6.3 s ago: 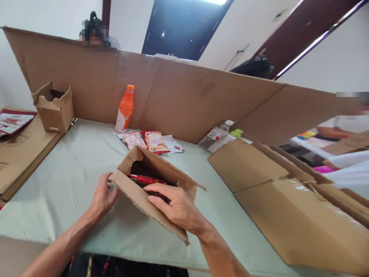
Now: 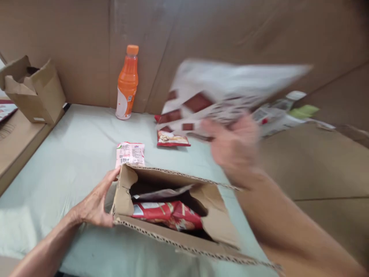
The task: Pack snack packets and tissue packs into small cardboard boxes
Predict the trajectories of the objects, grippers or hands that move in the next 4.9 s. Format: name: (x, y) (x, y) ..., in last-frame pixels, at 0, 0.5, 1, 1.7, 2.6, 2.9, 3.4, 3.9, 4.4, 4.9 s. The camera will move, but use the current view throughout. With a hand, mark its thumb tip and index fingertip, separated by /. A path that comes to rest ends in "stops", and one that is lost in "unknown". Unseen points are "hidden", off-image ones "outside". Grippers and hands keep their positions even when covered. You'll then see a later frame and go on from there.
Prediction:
larger brown cardboard box: (176, 212) (173, 218) (174, 218) (192, 243) (182, 212) (241, 198) (293, 156) (282, 162) stops
small brown cardboard box: (35, 92) (35, 92) (35, 92) (35, 92) (35, 92) (35, 92) (35, 92) (35, 92) (35, 92) (43, 106)
white packet with brown squares: (216, 96) (188, 235) (151, 206) (182, 194) hidden hidden hidden hidden hidden hidden
left hand: (122, 228)/(121, 168) (124, 223)/(123, 168) (124, 224)/(123, 170) (139, 216)/(123, 153) (126, 197)/(140, 174) (183, 165)/(190, 156) (247, 155)/(247, 133) (229, 211)/(230, 197) (100, 166)/(106, 154) (53, 107)/(48, 105)
right hand: (199, 121)/(198, 108) (210, 212)/(180, 202) (168, 199)/(154, 201) (210, 225)/(222, 170) (207, 231)/(204, 188) (257, 214)/(264, 186) (300, 167)/(323, 160) (289, 191)/(303, 179) (155, 183)/(151, 174) (155, 183)/(152, 174)

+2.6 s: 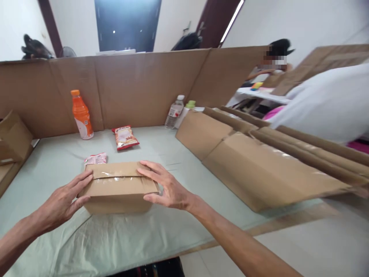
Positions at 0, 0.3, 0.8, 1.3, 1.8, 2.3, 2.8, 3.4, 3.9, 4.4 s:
larger brown cardboard box: (120, 187) (154, 168) (184, 136) (183, 141) stops
small brown cardboard box: (13, 140) (13, 140) (13, 140) (13, 140) (13, 140) (16, 149) (26, 212) (42, 205) (100, 176) (105, 178)
small pink snack packet: (96, 160) (96, 160) (96, 160) (96, 160) (96, 160) (96, 160) (96, 160) (101, 170) (145, 188) (145, 188)
left hand: (87, 193)/(96, 174) (126, 160)/(131, 154) (173, 143)/(168, 129) (176, 185)/(176, 175) (73, 183)/(76, 172) (26, 148)/(22, 147) outside/(1, 245) (10, 243)/(15, 227) (72, 197)/(79, 192) (78, 197)/(65, 180)
right hand: (145, 197)/(138, 170) (173, 175)/(171, 157) (192, 141)/(200, 134) (189, 157)/(193, 147) (125, 184)/(122, 179) (126, 185)/(124, 179) (123, 183)/(122, 178) (109, 171)/(108, 169) (150, 154)/(153, 157) (126, 142)/(129, 144)

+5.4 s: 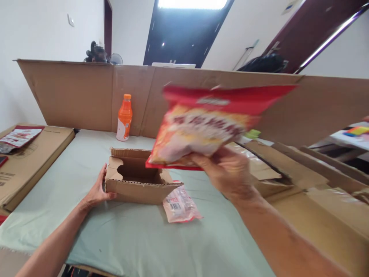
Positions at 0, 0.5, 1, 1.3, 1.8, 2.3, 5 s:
small brown cardboard box: (138, 178) (141, 182) (137, 182) (141, 183) (146, 189) (146, 187) (147, 195)
small pink snack packet: (180, 205) (180, 205) (180, 205) (180, 205) (180, 205) (180, 205) (205, 176)
red and cream snack packet: (205, 127) (135, 169) (127, 169) (131, 167) (154, 152) (138, 167) (161, 198)
left hand: (117, 196)/(107, 163) (117, 198)/(109, 165) (117, 198)/(110, 165) (118, 198)/(111, 164) (135, 195)/(133, 187) (113, 184)/(109, 184) (134, 209)/(143, 211)
right hand: (189, 153)/(188, 151) (164, 175)/(162, 183) (139, 175)/(132, 170) (152, 171)/(148, 174) (156, 153)/(156, 157) (154, 170)/(150, 169) (189, 188)/(184, 196)

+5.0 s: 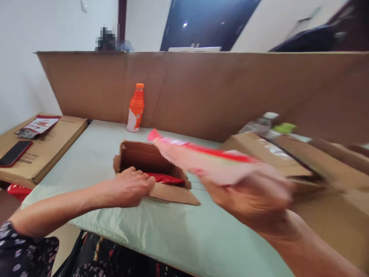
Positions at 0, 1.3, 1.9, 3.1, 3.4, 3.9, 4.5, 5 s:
small brown cardboard box: (153, 175) (151, 172) (148, 172) (321, 247) (319, 225) (323, 228) stops
small pink snack packet: (213, 160) (155, 163) hidden hidden hidden hidden hidden hidden
left hand: (140, 189)/(148, 192) (130, 164)/(127, 147) (125, 163)/(127, 151) (263, 200)/(282, 186) (266, 249)/(284, 219) (152, 199)/(158, 189) (131, 205)/(134, 193) (131, 206)/(134, 195)
right hand: (195, 171)/(190, 178) (179, 178)/(178, 161) (178, 186)/(173, 167) outside (366, 260)/outside (223, 241)/(221, 228) (187, 226)/(184, 212) (188, 228)/(185, 215)

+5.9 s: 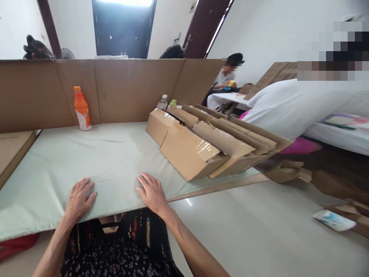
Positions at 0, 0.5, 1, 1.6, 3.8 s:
small brown cardboard box: (190, 152) (190, 152) (190, 152) (191, 152) (182, 124)
left hand: (93, 191)/(94, 184) (92, 192)/(93, 184) (94, 193)/(95, 184) (120, 192)/(130, 183) (126, 159)/(123, 142)
right hand: (139, 187)/(136, 178) (139, 187)/(137, 179) (140, 187)/(137, 180) (211, 150)/(221, 140) (164, 142)/(162, 149)

